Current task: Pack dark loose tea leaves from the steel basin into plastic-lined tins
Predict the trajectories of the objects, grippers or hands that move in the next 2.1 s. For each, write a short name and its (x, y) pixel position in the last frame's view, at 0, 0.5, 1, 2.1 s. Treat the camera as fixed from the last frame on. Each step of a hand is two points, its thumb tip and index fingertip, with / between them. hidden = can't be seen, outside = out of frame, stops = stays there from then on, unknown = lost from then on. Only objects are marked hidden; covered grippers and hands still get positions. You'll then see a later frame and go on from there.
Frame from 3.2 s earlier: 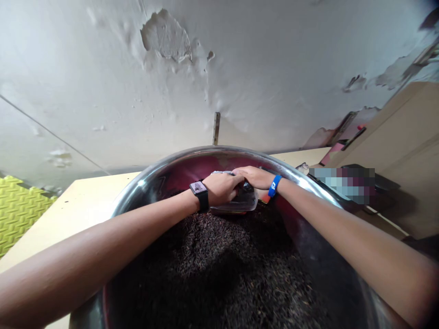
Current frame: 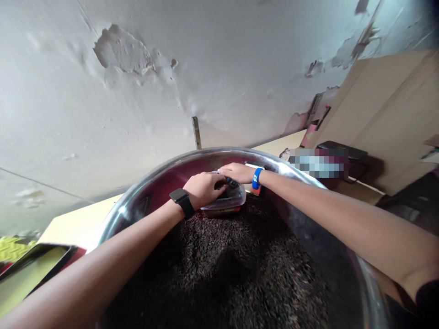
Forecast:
clear plastic tin liner: (228, 196) (229, 195) (232, 193) (219, 190)
left hand: (226, 187)/(225, 184) (228, 185)/(225, 184) (234, 190)/(244, 182) (280, 312)/(286, 295)

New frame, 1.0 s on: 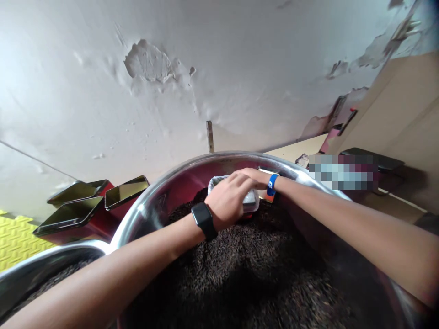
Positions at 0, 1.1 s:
clear plastic tin liner: (246, 198) (232, 195)
left hand: (249, 196)/(260, 189) outside/(304, 315)

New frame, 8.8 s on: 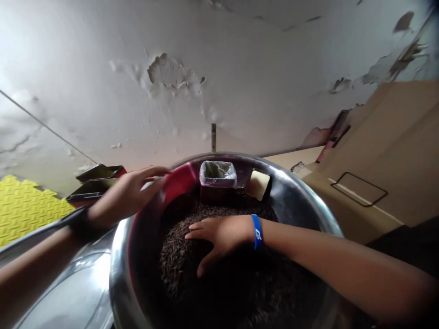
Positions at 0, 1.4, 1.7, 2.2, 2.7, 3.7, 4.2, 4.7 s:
clear plastic tin liner: (218, 174) (218, 184) (218, 183) (211, 188) (216, 185) (220, 184) (223, 186) (230, 194)
left hand: (169, 180)/(176, 173) (212, 174)/(219, 172) (211, 173)/(218, 172) (215, 177)/(221, 177) (212, 174)/(218, 173) (215, 173)/(217, 172) (218, 176)/(221, 175) (226, 181)/(230, 179)
right hand: (203, 280)/(186, 238) (197, 237)/(191, 221) (215, 275)/(203, 241) (208, 197)/(211, 190) (203, 276)/(193, 239) (198, 233)/(199, 223) (228, 274)/(218, 248) (227, 197)/(225, 188)

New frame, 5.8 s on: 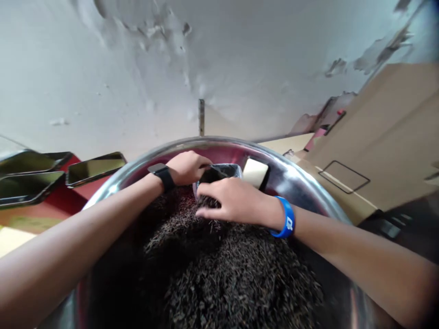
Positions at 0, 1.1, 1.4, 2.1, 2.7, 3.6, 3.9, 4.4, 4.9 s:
clear plastic tin liner: (219, 175) (215, 180) (215, 181) (217, 181) (217, 181) (217, 181) (217, 182) (211, 184) (217, 181)
left hand: (210, 169)/(212, 170) (200, 163)/(207, 162) (200, 164)/(207, 162) (204, 165)/(207, 163) stops
right hand: (200, 214)/(200, 199) (208, 292)/(205, 266) (205, 250)/(201, 246) outside/(168, 278) (193, 273)/(194, 256) (220, 300)/(205, 251) (215, 306)/(215, 261) (194, 201)/(192, 181) (212, 312)/(197, 258)

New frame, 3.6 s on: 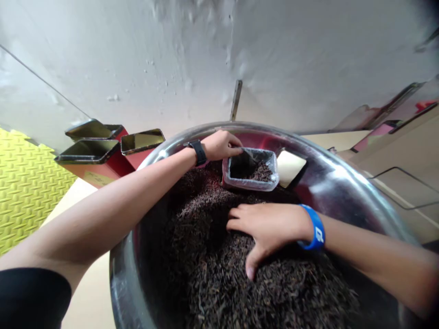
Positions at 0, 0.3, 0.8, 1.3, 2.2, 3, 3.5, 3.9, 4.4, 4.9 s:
right hand: (251, 278)/(234, 233) (247, 282)/(243, 243) (235, 184)/(232, 164) (245, 286)/(225, 237) (233, 265)/(226, 224) (262, 158)/(251, 163) (254, 173)/(245, 175) (230, 263)/(228, 225) (223, 221)/(230, 211) (232, 179)/(236, 178)

